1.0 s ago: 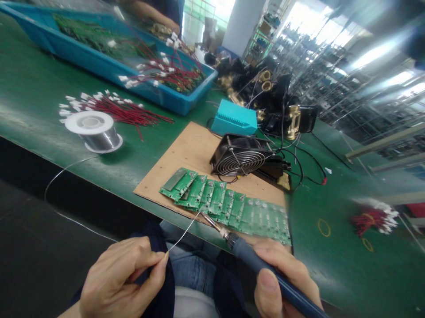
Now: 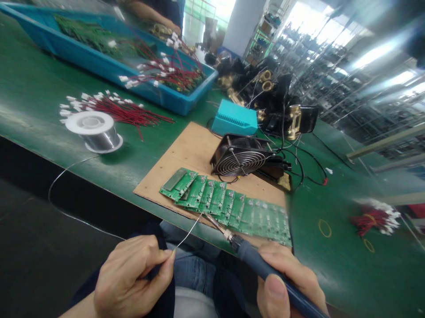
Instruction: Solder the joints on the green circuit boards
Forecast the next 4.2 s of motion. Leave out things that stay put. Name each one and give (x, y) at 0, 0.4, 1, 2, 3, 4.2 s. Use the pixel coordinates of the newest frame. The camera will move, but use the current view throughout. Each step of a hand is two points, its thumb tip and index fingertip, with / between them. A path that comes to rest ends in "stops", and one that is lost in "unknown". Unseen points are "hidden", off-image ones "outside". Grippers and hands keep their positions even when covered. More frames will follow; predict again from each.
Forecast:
blue-handled soldering iron: (256, 261) (254, 260) (256, 262) (247, 255) (240, 251) (237, 252)
silver solder wire: (100, 229) (100, 227) (100, 226) (88, 225) (86, 221) (86, 218)
left hand: (172, 244)/(171, 261) (175, 241)/(174, 257) (179, 238)/(177, 255) (165, 228)/(164, 242) (171, 227)/(169, 238) (177, 221)/(175, 232)
right hand: (271, 270)/(261, 256) (263, 268)/(258, 256) (269, 274)/(263, 258) (251, 272)/(251, 251) (250, 269)/(250, 248) (245, 265)/(242, 248)

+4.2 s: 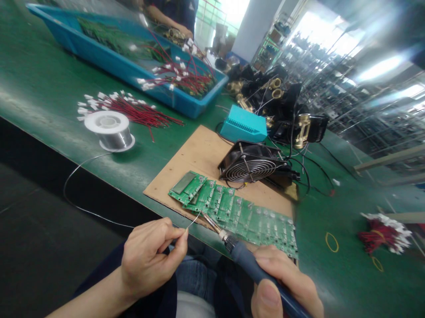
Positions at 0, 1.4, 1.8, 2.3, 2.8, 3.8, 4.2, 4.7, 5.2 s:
blue-handled soldering iron: (250, 264) (254, 266) (253, 266) (256, 260) (228, 242) (222, 239) stops
silver solder wire: (101, 218) (104, 218) (104, 218) (85, 218) (82, 214) (78, 212) stops
left hand: (186, 225)/(185, 237) (191, 222)/(190, 236) (192, 220)/(191, 234) (159, 218)/(160, 220) (164, 215)/(164, 219) (165, 212)/(166, 218) (165, 212)/(166, 218) (169, 211)/(169, 216) (169, 210)/(171, 216)
right hand: (258, 278)/(255, 260) (263, 276)/(261, 259) (263, 276)/(260, 261) (267, 278)/(264, 255) (236, 244)/(232, 238) (227, 241)/(226, 233) (228, 241)/(228, 234) (231, 242)/(229, 235) (232, 243)/(229, 236)

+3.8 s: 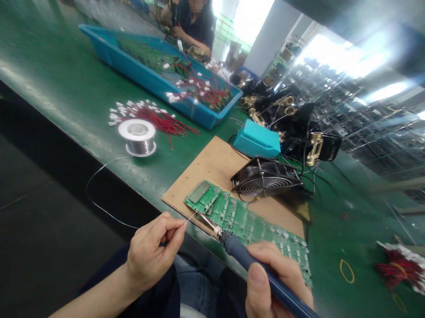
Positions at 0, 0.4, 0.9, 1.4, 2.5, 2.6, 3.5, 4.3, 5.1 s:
blue-handled soldering iron: (244, 257) (244, 258) (246, 258) (245, 259) (249, 261) (251, 262) (250, 262) (249, 262) (385, 294)
silver solder wire: (108, 214) (108, 213) (110, 213) (110, 212) (109, 212) (109, 212) (109, 215) (110, 216) (80, 197)
left hand: (183, 222)/(184, 227) (184, 222)/(184, 227) (187, 221)/(187, 226) (187, 220)/(189, 226) (191, 219)/(192, 224) (191, 218)/(191, 224) (193, 220)/(194, 217) (187, 221)/(189, 213) (160, 171)/(157, 164)
right hand: (249, 260)/(247, 251) (251, 261)/(249, 253) (257, 262)/(251, 254) (257, 264)/(252, 255) (261, 266)/(258, 256) (262, 269)/(259, 256) (262, 271)/(258, 258) (259, 269)/(257, 256) (398, 286)/(376, 281)

